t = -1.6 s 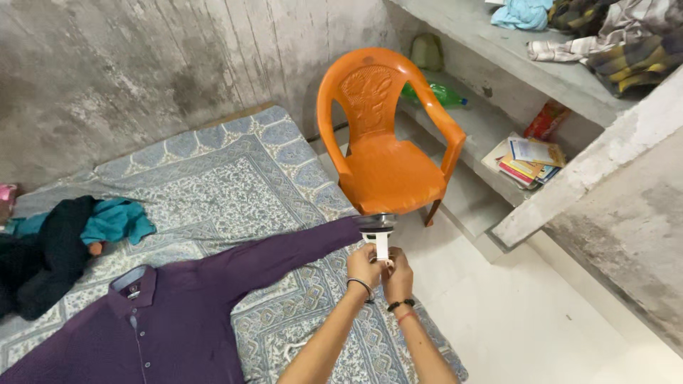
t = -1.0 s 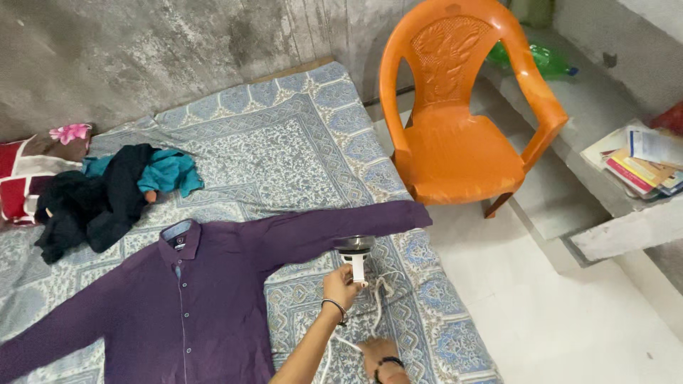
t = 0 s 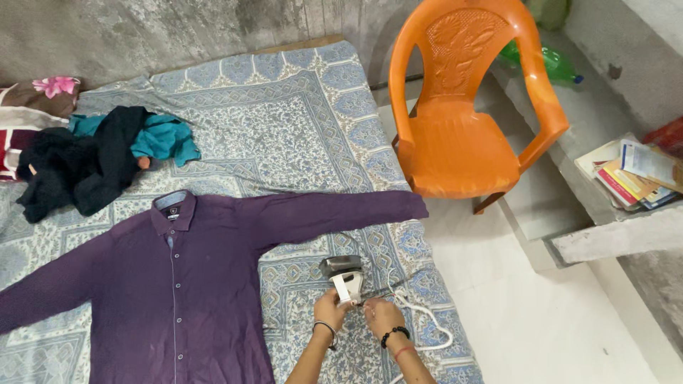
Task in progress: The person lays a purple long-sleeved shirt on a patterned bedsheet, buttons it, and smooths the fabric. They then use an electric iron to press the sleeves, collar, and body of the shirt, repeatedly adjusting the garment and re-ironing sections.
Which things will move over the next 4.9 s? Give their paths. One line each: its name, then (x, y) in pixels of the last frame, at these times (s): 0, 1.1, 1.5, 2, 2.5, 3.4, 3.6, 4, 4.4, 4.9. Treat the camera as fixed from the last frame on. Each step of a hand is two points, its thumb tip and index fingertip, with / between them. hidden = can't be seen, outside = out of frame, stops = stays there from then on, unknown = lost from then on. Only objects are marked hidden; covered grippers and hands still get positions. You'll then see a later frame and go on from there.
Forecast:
white electric iron with cord: (345, 279) (338, 250) (339, 248) (332, 267) (334, 256) stops
purple long-sleeved shirt: (178, 299) (178, 299) (178, 299) (178, 299) (178, 299) (178, 299) (178, 299) (173, 310) (186, 317) (194, 328)
left hand: (352, 304)/(346, 293) (346, 278)/(338, 268) (344, 274)/(337, 264) (337, 296)/(330, 282) (323, 296)/(317, 280) (334, 234)/(332, 223) (333, 225)/(326, 219) (276, 201)/(276, 195) (166, 252)/(178, 239) (105, 365)/(114, 361)
right hand: (367, 307)/(367, 304) (351, 283)/(351, 260) (343, 283)/(341, 266) (336, 301)/(335, 285) (359, 283)/(355, 271) (392, 199)/(396, 204) (375, 194)/(380, 194) (303, 205)/(303, 202) (213, 258)/(207, 253) (126, 375)/(123, 370)

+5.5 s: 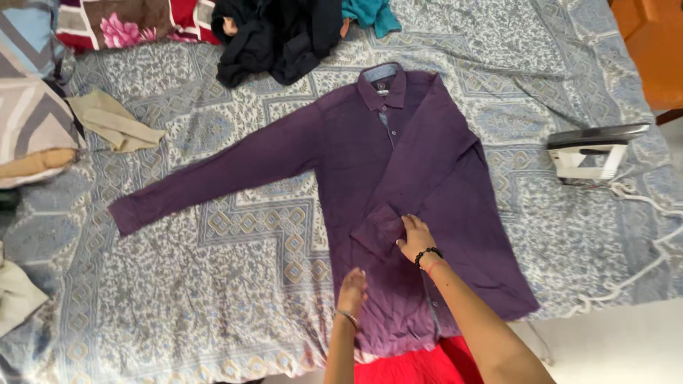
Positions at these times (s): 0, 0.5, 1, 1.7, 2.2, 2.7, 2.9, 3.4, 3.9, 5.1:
purple long-sleeved shirt: (411, 208) (413, 207) (410, 219) (408, 175) (419, 169) (419, 169) (419, 169) (419, 169) (427, 189) (409, 197)
left hand: (360, 269)/(360, 264) (333, 271)/(340, 268) (423, 179)/(413, 163) (467, 74)/(458, 70) (470, 106)/(472, 84) (433, 164)/(420, 143) (403, 201)/(380, 186) (372, 233)/(354, 216) (373, 239)/(360, 240) (427, 332)/(413, 294)
right hand: (399, 240)/(405, 215) (392, 272)/(388, 251) (479, 173)/(485, 171) (491, 138)/(492, 133) (460, 127)/(466, 105) (436, 153)/(435, 131) (443, 138)/(450, 116) (437, 184)/(438, 180) (396, 247)/(402, 257) (496, 305)/(514, 279)

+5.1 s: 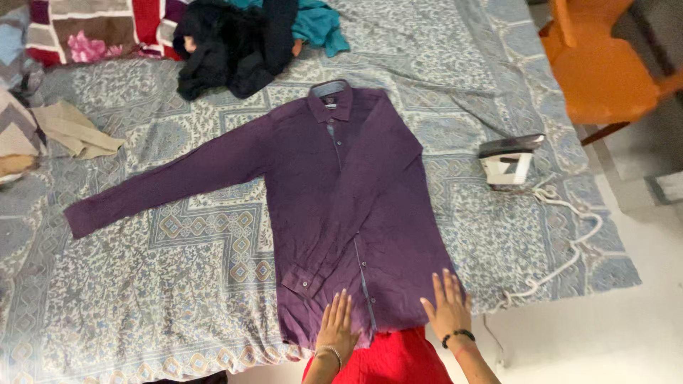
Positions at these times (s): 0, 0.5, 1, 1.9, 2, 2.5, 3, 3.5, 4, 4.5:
white electric iron with cord: (509, 160) (509, 160) (508, 171) (433, 168) (422, 158) (408, 130) (407, 142) (403, 144) (386, 142) (435, 192)
left hand: (363, 331)/(349, 296) (478, 257)/(478, 224) (516, 187)/(506, 188) (421, 148)/(425, 151) (403, 154)/(403, 155) (395, 173)/(385, 152) (392, 166)/(379, 149) (382, 163)/(378, 147) (378, 190)/(365, 173) (381, 190)/(370, 172)
right hand: (425, 300)/(439, 275) (475, 257)/(493, 231) (505, 202)/(515, 185) (444, 164)/(450, 155) (427, 160)/(433, 149) (410, 133)/(421, 126) (410, 148)/(420, 141) (409, 150)/(418, 140) (388, 146)/(397, 143) (440, 199)/(456, 195)

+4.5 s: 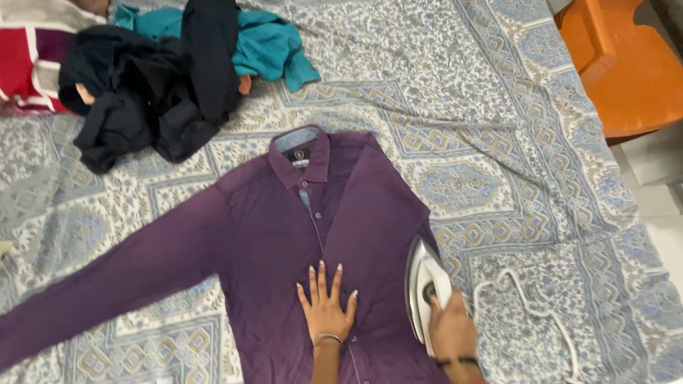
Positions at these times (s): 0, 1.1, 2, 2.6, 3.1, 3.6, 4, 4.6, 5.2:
white electric iron with cord: (428, 292) outside outside outside outside outside outside outside outside
left hand: (354, 292)/(337, 265) outside outside outside outside outside outside outside outside
right hand: (434, 300)/(455, 290) outside outside outside outside outside outside outside outside

